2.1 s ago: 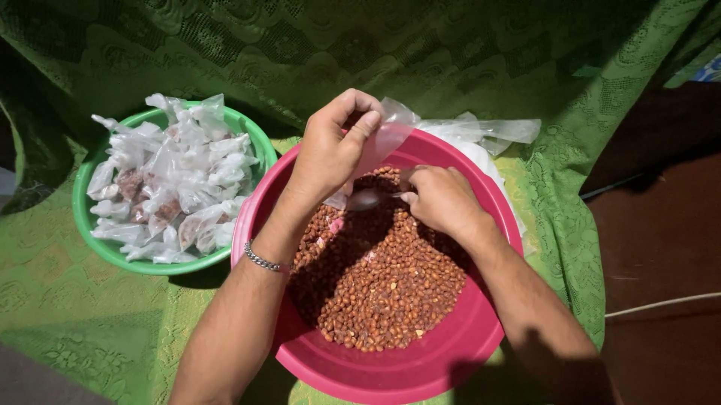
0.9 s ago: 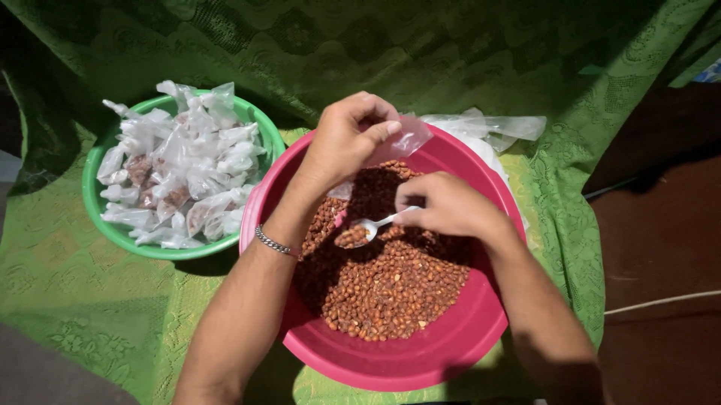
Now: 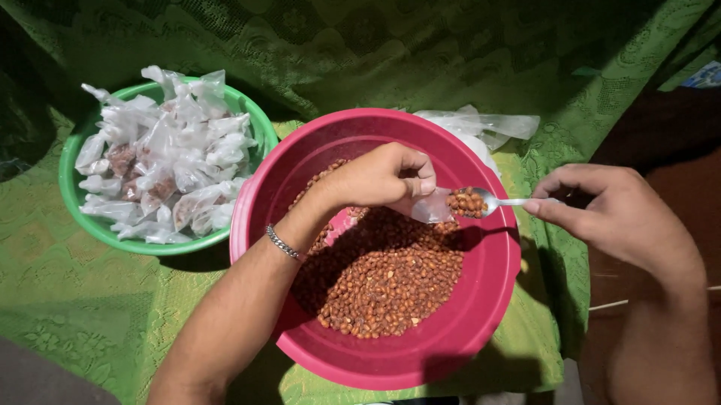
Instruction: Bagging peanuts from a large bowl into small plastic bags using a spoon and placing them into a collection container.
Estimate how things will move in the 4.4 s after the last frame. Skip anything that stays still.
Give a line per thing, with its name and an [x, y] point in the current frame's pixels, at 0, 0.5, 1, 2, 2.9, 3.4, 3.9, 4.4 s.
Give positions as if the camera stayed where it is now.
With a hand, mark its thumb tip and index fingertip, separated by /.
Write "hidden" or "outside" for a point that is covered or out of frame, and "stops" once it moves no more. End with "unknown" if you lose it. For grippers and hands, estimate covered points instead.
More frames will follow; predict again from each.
metal spoon: [499, 202] [499, 186] [491, 181] [471, 173] [501, 142] [507, 123] [530, 101] [411, 215]
small clear plastic bag: [421, 206] [418, 202] [410, 195] [408, 186] [404, 176] [410, 164] [408, 160] [396, 155]
left hand: [430, 187]/[425, 194] [442, 183]/[439, 187] [442, 170]/[437, 179] [440, 156]/[433, 163] [437, 137]/[433, 144] [432, 125]/[430, 130] [428, 120]/[426, 122] [414, 110]/[410, 111]
right hand: [527, 206]/[530, 206] [527, 189]/[539, 182] [514, 181]/[531, 174] [496, 172]/[503, 167] [527, 144]/[549, 128] [534, 123]/[559, 119] [559, 102]/[569, 107] [420, 213]/[426, 212]

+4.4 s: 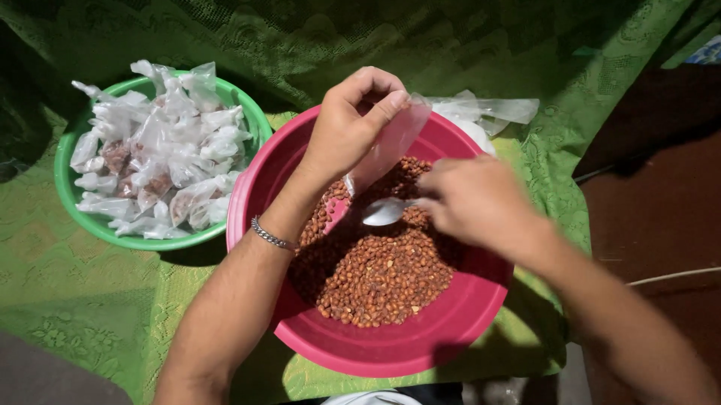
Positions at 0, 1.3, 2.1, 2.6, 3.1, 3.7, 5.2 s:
metal spoon: [406, 205] [500, 150] [501, 116] [505, 97] [461, 175] [384, 225] [384, 225]
small clear plastic bag: [389, 144] [387, 154] [394, 154] [400, 149] [395, 130] [385, 128] [391, 120]
left hand: [406, 97]/[402, 99] [411, 106]/[413, 108] [421, 110]/[420, 111] [418, 106]/[417, 109] [395, 78]/[396, 86] [391, 82]/[391, 88] [390, 120]/[375, 140]
right hand: [416, 202]/[422, 201] [539, 149]/[546, 138] [523, 116]/[546, 106] [541, 101]/[566, 107] [477, 177]/[487, 177] [393, 158]/[385, 138] [404, 117]/[382, 69]

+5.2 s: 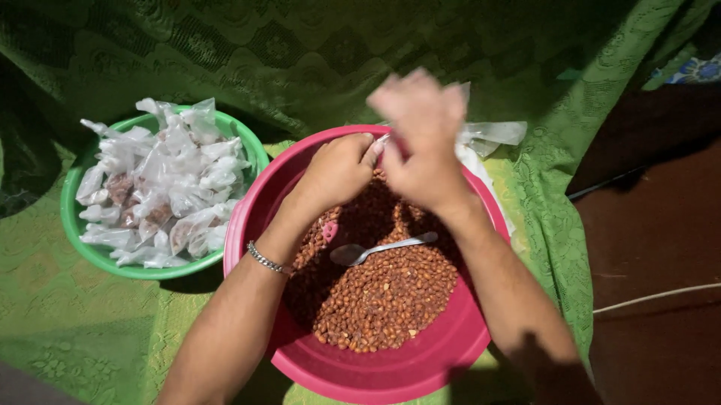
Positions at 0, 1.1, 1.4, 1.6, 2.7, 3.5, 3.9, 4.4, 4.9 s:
small clear plastic bag: [382, 146] [370, 152] [375, 161] [376, 153] [365, 151] [364, 126] [373, 139] [385, 153] [380, 157]
left hand: [382, 146]/[368, 165] [370, 150]/[368, 169] [385, 167]/[373, 176] [389, 150]/[379, 149] [367, 153]/[364, 160] [368, 135]/[369, 134] [383, 145]/[384, 145] [381, 137]/[392, 124] [383, 132]/[384, 124]
right hand: [393, 144]/[370, 101] [376, 147]/[376, 151] [376, 140]/[371, 147] [381, 139]/[377, 139] [371, 140]/[372, 154] [374, 152]/[378, 148] [377, 144]/[377, 134] [384, 137]/[382, 138] [375, 142]/[378, 143]

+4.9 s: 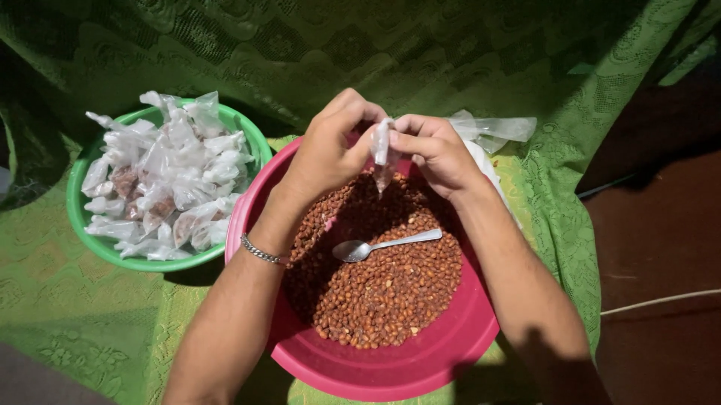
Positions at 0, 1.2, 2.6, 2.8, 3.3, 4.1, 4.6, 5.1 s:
small clear plastic bag: [382, 155] hidden [194, 131] stops
small clear plastic bag: hidden hidden hidden hidden hidden [525, 174] [554, 162] [576, 132]
pile of empty plastic bags: [478, 139] [478, 139] [478, 139] [478, 139] [501, 167] [490, 170] stops
left hand: [386, 129]/[387, 121] [155, 97]/[121, 78] [356, 122]/[358, 110] [356, 120]/[359, 109] [353, 120]/[357, 108] [351, 120]/[354, 111] [355, 122]/[360, 121] [357, 123]/[362, 122]
right hand: [378, 139]/[381, 140] [384, 128]/[386, 125] [508, 228]/[500, 211] [484, 232]/[499, 185] [529, 191]/[551, 168] [536, 180]/[541, 179] [589, 161]/[593, 169] [585, 161]/[594, 153]

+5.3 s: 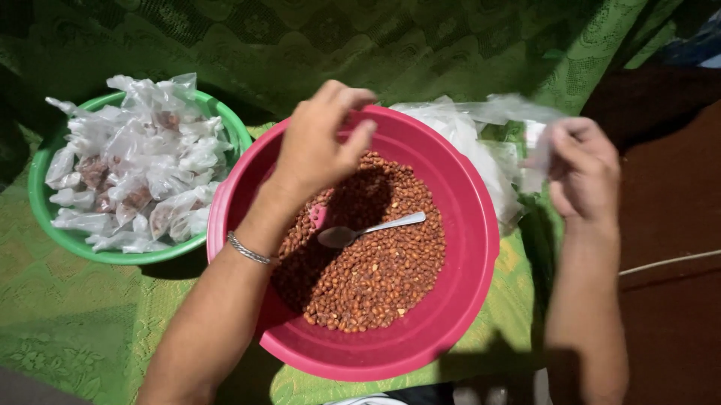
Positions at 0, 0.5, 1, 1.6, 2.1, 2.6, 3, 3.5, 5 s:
metal spoon: [367, 230] [367, 230] [360, 230] [362, 232] [356, 207] [346, 241] [340, 265] [370, 231] [442, 184]
small clear plastic bag: [532, 126] [416, 128] [309, 68] [363, 123] [347, 119] [338, 120] [339, 120] [305, 130] [378, 201]
left hand: [369, 118]/[375, 101] [401, 137]/[411, 129] [293, 58]/[297, 54] [372, 131]/[367, 125] [364, 125]/[363, 119] [361, 128]/[363, 117] [362, 127]/[366, 117] [371, 146]/[373, 137] [390, 182]/[393, 182]
right hand: [550, 134]/[557, 133] [408, 101]/[399, 104] [382, 229]/[385, 228] [377, 240]/[380, 234] [369, 207]/[365, 199] [355, 239]/[358, 235] [343, 260]/[352, 255] [388, 227]/[402, 225] [464, 179]/[481, 186]

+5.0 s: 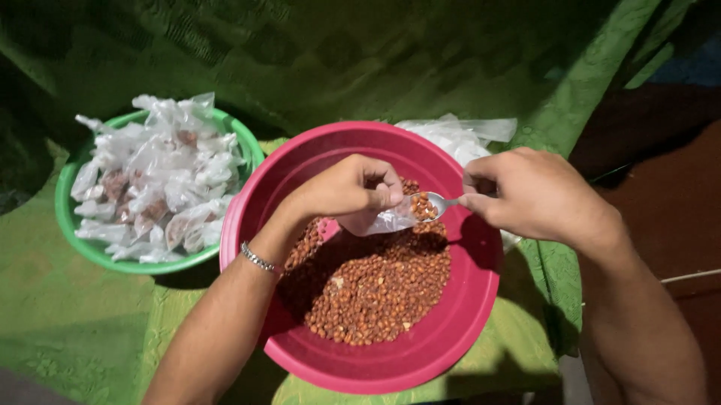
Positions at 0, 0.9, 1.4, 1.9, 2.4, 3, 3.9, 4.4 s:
metal spoon: [447, 204] [451, 160] [418, 219] [359, 289] [369, 288] [476, 186] [460, 158] [445, 198]
small clear plastic bag: [385, 218] [379, 190] [374, 177] [372, 179] [375, 184] [383, 195] [375, 189] [366, 160]
left hand: [397, 200]/[400, 200] [395, 162]/[394, 164] [386, 150]/[383, 150] [385, 150]/[382, 148] [390, 158]/[389, 154] [398, 173]/[396, 175] [393, 163]/[387, 165] [371, 132]/[368, 129]
right hand: [469, 198]/[486, 205] [481, 167]/[487, 165] [434, 224]/[431, 216] [367, 290]/[369, 283] [382, 285]/[384, 284] [497, 188]/[509, 196] [476, 163]/[497, 154] [457, 203]/[460, 204]

